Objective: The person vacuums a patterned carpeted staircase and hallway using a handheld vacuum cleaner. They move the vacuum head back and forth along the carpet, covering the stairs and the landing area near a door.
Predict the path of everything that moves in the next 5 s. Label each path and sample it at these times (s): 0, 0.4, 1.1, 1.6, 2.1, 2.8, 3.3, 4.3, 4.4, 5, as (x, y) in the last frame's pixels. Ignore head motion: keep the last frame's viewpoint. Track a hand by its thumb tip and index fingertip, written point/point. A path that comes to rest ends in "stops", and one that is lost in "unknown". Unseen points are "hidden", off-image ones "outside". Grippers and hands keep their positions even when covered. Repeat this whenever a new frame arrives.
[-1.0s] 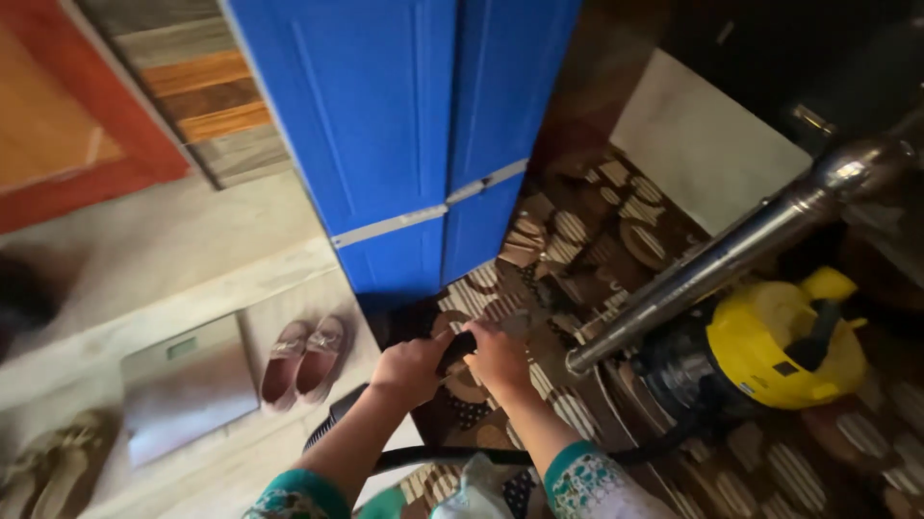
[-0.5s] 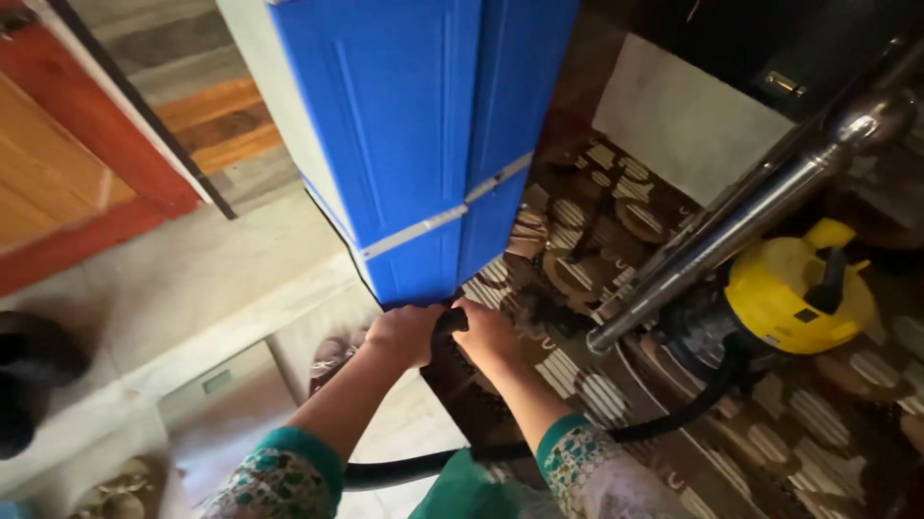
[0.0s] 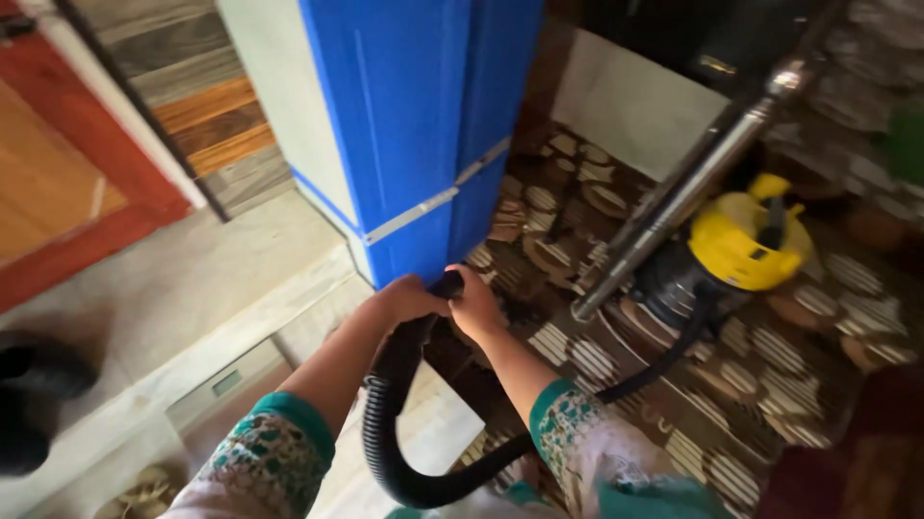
vacuum wand with black handle and hose: (439, 291) (509, 283) (631, 179) (631, 149) (646, 164) (642, 188) (655, 149) (615, 173) (615, 175) (642, 217)
left hand: (458, 313)/(435, 302) (497, 228)/(495, 253) (553, 118)/(563, 116) (573, 98)/(579, 97) (577, 99)/(587, 95) (564, 129)/(564, 132) (566, 117)/(569, 119) (556, 111)/(569, 109) (555, 113)/(568, 110) (520, 145)/(530, 145)
right hand: (444, 290)/(451, 266) (494, 240)/(485, 259) (618, 161)/(617, 170) (618, 148)/(624, 147) (622, 155)/(652, 165) (625, 201)/(623, 201) (638, 158)/(643, 157) (602, 182)/(603, 185) (604, 183)/(602, 185) (618, 233)/(626, 235)

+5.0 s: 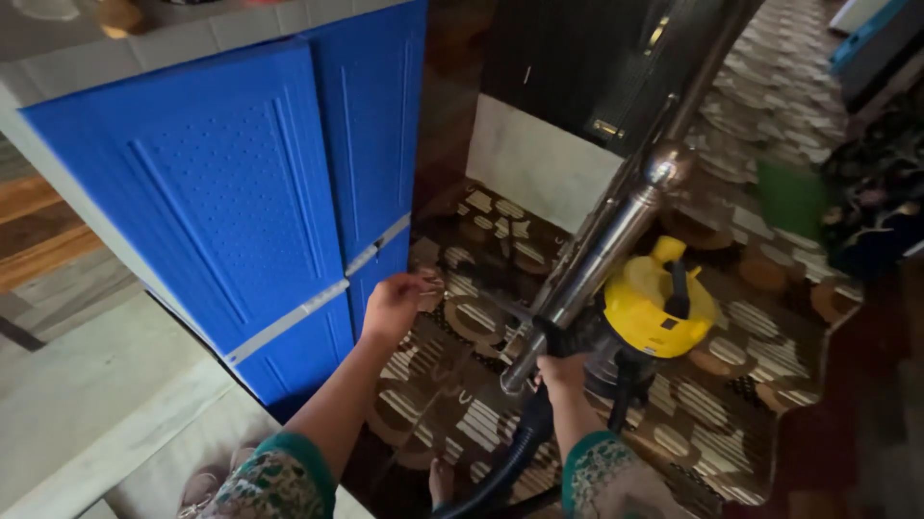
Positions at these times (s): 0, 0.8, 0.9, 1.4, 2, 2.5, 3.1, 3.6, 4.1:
vacuum wand with black handle and hose: (557, 350) (546, 286) (550, 279) (562, 289) (544, 312) (569, 321) (629, 382) (681, 347) (820, 335)
left hand: (416, 285)/(428, 283) (451, 263)/(461, 263) (459, 260)/(468, 257) (471, 246)/(483, 246) (462, 263)/(471, 265) (484, 289)/(495, 289) (601, 402)/(619, 353) (707, 374)/(701, 358) (873, 292)/(848, 296)
right hand: (534, 371)/(543, 369) (530, 301)/(542, 303) (531, 291)/(554, 289) (546, 298)/(551, 303) (530, 333)/(532, 333) (564, 351)/(565, 343) (670, 409)/(643, 367) (675, 408)/(709, 380) (775, 337)/(774, 354)

